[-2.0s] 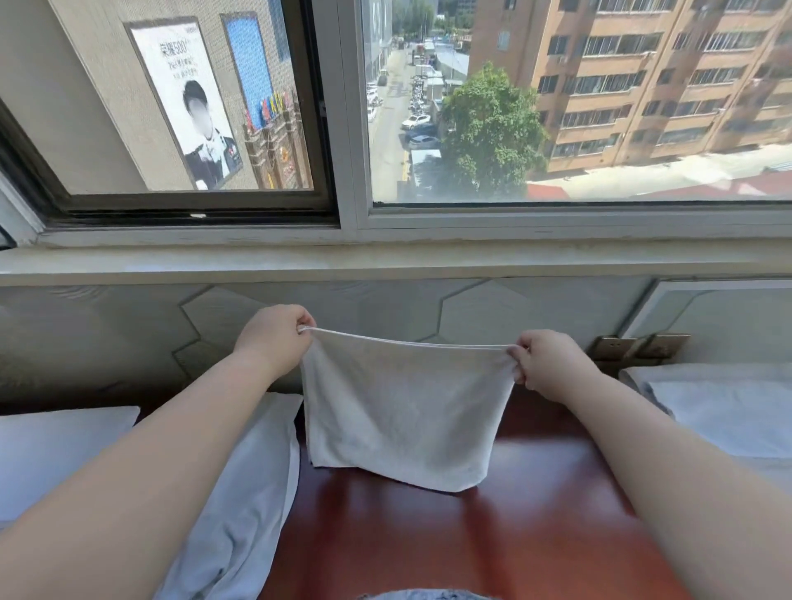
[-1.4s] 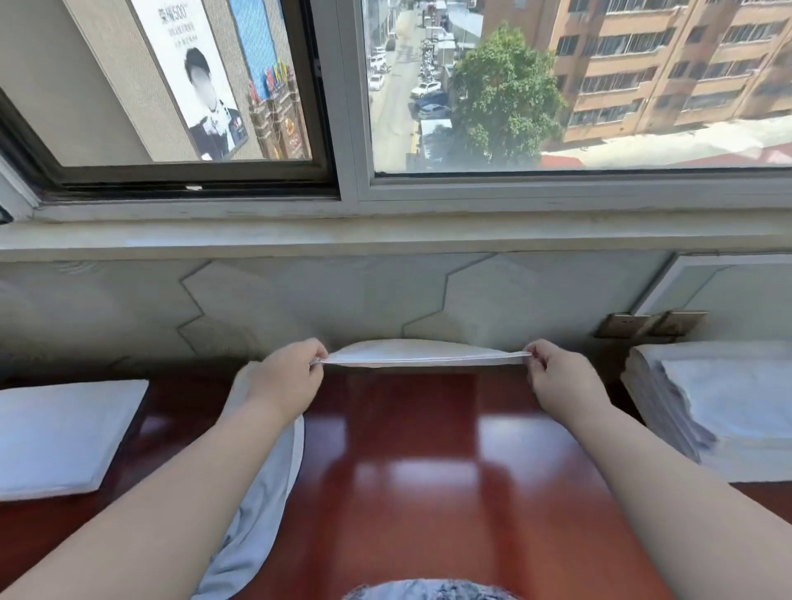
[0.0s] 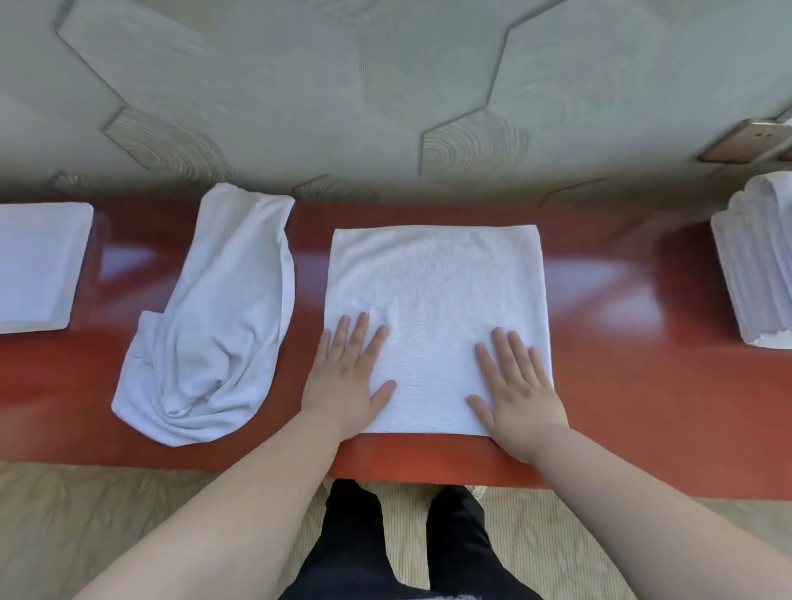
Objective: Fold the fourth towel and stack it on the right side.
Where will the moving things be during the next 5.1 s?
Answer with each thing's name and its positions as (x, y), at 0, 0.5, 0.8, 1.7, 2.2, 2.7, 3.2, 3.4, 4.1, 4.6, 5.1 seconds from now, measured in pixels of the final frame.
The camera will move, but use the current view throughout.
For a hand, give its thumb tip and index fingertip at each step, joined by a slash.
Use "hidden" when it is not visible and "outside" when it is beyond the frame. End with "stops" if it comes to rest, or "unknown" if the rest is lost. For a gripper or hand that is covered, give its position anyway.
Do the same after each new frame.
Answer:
white hand towel: (437, 327) (433, 327) (434, 321) (437, 328) (438, 326) (439, 364) (438, 369) (436, 367) (440, 361) (446, 375) (566, 361)
left hand: (391, 376)/(376, 323) (415, 288)/(403, 247) (386, 278)/(364, 237) (352, 238)/(343, 227) (321, 253)/(322, 251) (304, 402)/(318, 396) (336, 397)/(337, 378) (386, 360)/(379, 313) (344, 315)/(332, 310) (336, 335)/(326, 351) (447, 295)/(449, 296)
right hand: (472, 391)/(484, 342) (425, 282)/(434, 247) (455, 276)/(467, 241) (537, 251)/(542, 251) (576, 253)/(559, 252) (552, 413)/(542, 401) (540, 399)/(547, 398) (486, 371)/(493, 333) (536, 323)/(535, 311) (528, 359)/(527, 363) (666, 303)/(644, 314)

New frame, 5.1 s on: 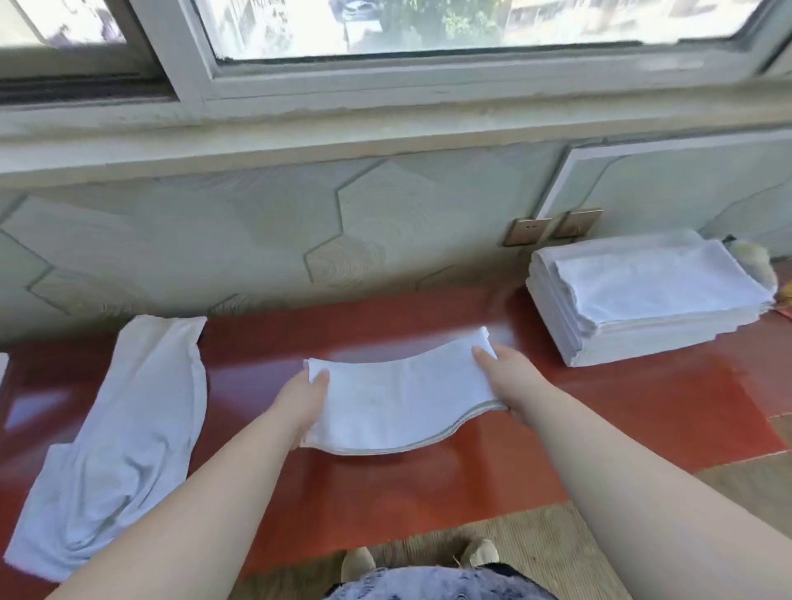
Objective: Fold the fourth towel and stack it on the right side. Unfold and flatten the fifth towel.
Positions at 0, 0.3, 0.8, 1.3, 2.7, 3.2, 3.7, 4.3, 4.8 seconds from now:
white hand towel: (402, 400) (494, 330) (630, 288) (604, 294) (620, 281) stops
white hand towel: (124, 445) (124, 445) (124, 445) (124, 445) (124, 445) (120, 438) (135, 443) (206, 476) (214, 498)
left hand: (325, 371)/(331, 373) (426, 295)/(416, 291) (584, 267)/(589, 272) (563, 256)/(566, 267) (457, 344)/(406, 318) (170, 492)/(140, 489) (92, 467)/(60, 466) (163, 510)/(163, 499) (165, 485)/(152, 504)
right hand: (472, 346)/(467, 357) (603, 278)/(591, 280) (768, 249)/(762, 258) (723, 241)/(745, 249) (569, 313)/(533, 280) (319, 386)/(330, 372) (162, 437)/(123, 418) (185, 434)/(179, 434) (255, 402)/(269, 396)

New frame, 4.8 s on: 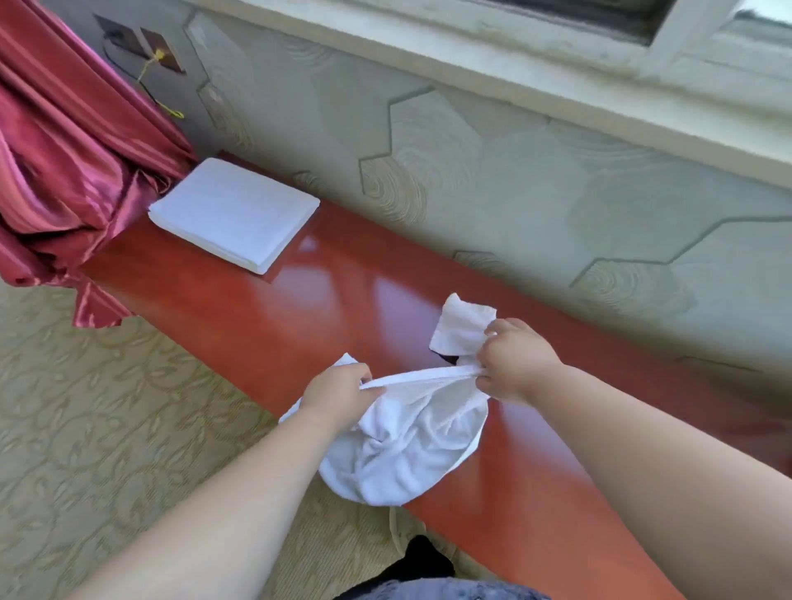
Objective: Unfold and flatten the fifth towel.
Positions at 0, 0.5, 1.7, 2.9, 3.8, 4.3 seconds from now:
white hand towel: (406, 423) (626, 469) (706, 558) outside outside outside
left hand: (381, 384)/(365, 391) (460, 317)/(449, 333) (644, 431)/(631, 436) (718, 361)/(719, 343) (783, 345)/outside (770, 362)/outside
right hand: (487, 374)/(494, 375) (721, 423)/(764, 461) (711, 393)/(689, 390) (752, 446)/(724, 390) outside (791, 377)/outside

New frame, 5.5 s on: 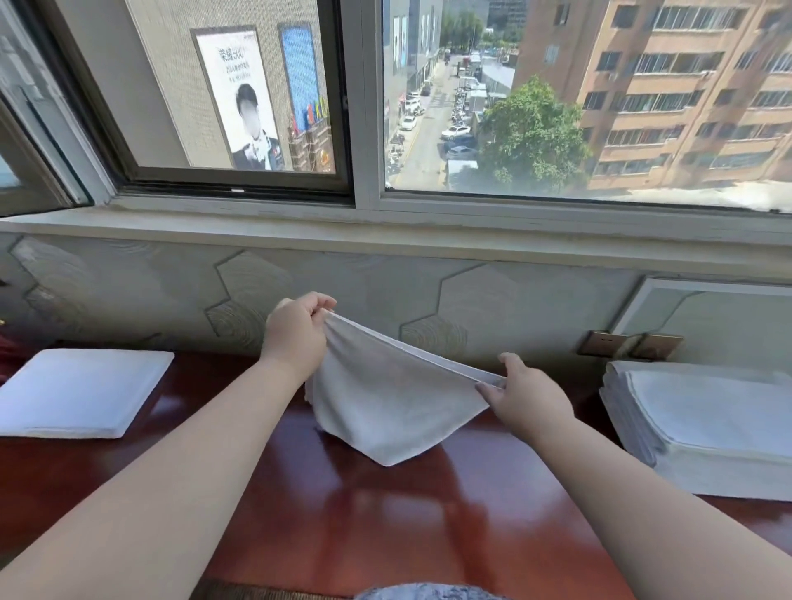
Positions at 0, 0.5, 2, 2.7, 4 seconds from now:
white hand towel: (394, 393) (416, 394) (434, 367) (407, 399) (402, 405)
left hand: (320, 313)/(336, 310) (330, 330)/(343, 323) (339, 300)/(338, 313) (408, 317)/(411, 325) (397, 338)/(403, 340)
right hand: (482, 382)/(499, 370) (517, 353)/(513, 364) (535, 306)/(537, 314) (445, 352)/(425, 337) (436, 392)/(455, 405)

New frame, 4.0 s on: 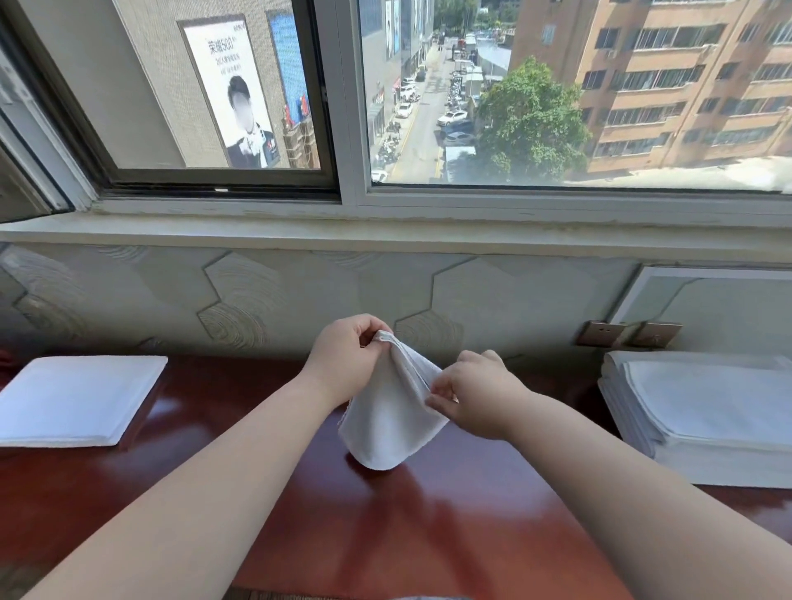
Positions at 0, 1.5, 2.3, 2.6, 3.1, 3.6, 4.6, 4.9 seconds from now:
white hand towel: (391, 408) (405, 398) (403, 390) (376, 423) (441, 399) (471, 427) (446, 471) (449, 479)
left hand: (384, 340)/(390, 342) (362, 340)/(368, 343) (375, 336)/(381, 341) (396, 337)/(404, 338) (405, 432)/(415, 427) (378, 447)/(386, 453) (377, 459)/(360, 482) (368, 483)/(361, 487)
right hand: (425, 394)/(446, 406) (436, 381)/(452, 379) (456, 367)/(448, 352) (389, 349)/(406, 341) (427, 310)/(446, 329) (524, 338)/(526, 361) (511, 460)/(522, 476) (522, 486)/(535, 500)

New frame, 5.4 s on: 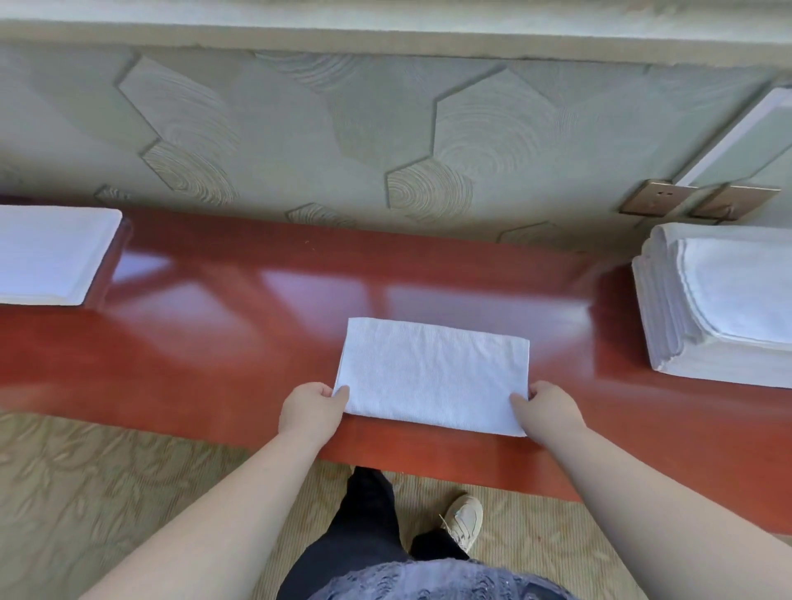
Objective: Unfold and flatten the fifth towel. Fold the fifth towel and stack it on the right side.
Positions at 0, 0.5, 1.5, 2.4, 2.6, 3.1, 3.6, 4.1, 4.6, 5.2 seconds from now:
white hand towel: (433, 375) (434, 377) (592, 289) outside outside outside outside outside hidden hidden
left hand: (340, 388)/(332, 410) (367, 327)/(343, 325) (496, 248)/(501, 267) (705, 257)/(673, 266) (719, 260)/(680, 256) (772, 295)/(737, 239) (577, 360)/(534, 303) (300, 550)/(263, 482) (187, 587)/(162, 533) (170, 506)/(159, 478)
right hand: (516, 396)/(525, 406) (518, 342)/(518, 365) (722, 248)/(715, 267) outside outside outside (700, 356)/(714, 309) (436, 529)/(460, 461) (293, 546)/(319, 485) (218, 482)/(239, 451)

